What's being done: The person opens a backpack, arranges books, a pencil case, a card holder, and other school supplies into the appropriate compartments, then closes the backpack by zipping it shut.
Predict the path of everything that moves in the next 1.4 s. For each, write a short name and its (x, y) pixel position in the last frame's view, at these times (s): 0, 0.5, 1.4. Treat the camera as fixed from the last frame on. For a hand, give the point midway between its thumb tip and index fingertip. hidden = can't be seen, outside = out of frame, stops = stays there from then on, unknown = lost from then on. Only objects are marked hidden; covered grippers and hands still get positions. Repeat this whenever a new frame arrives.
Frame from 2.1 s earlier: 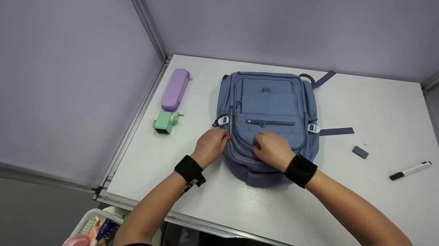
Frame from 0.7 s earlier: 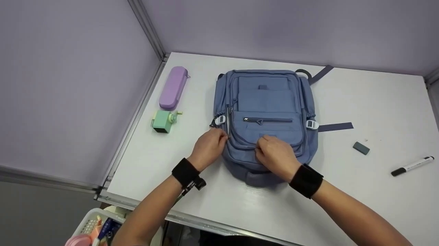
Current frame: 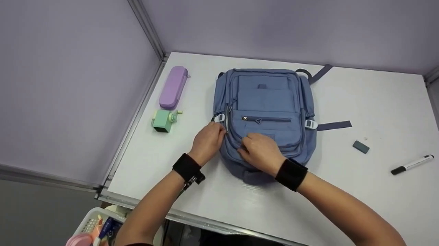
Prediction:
left hand: (225, 130) (227, 135) (232, 142)
right hand: (243, 149) (241, 143) (256, 150)

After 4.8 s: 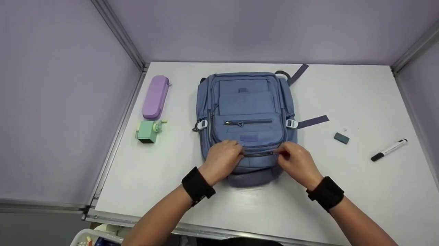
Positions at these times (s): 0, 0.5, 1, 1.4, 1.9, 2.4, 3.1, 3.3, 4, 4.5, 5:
left hand: (244, 154) (256, 155) (267, 156) (265, 154) (264, 155) (271, 152) (280, 144) (279, 142) (276, 145) (274, 149) (274, 151)
right hand: (277, 154) (276, 156) (273, 154) (283, 151) (288, 144) (289, 141) (290, 139) (291, 136) (292, 124) (291, 112) (290, 113)

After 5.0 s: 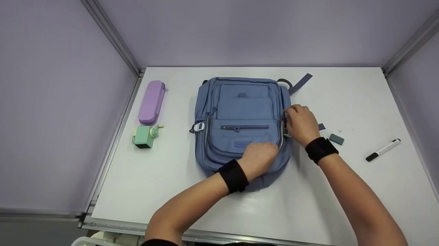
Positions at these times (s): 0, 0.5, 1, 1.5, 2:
left hand: (272, 153) (275, 145) (240, 142) (224, 126) (226, 115)
right hand: (286, 115) (273, 138) (276, 131) (275, 126) (256, 118)

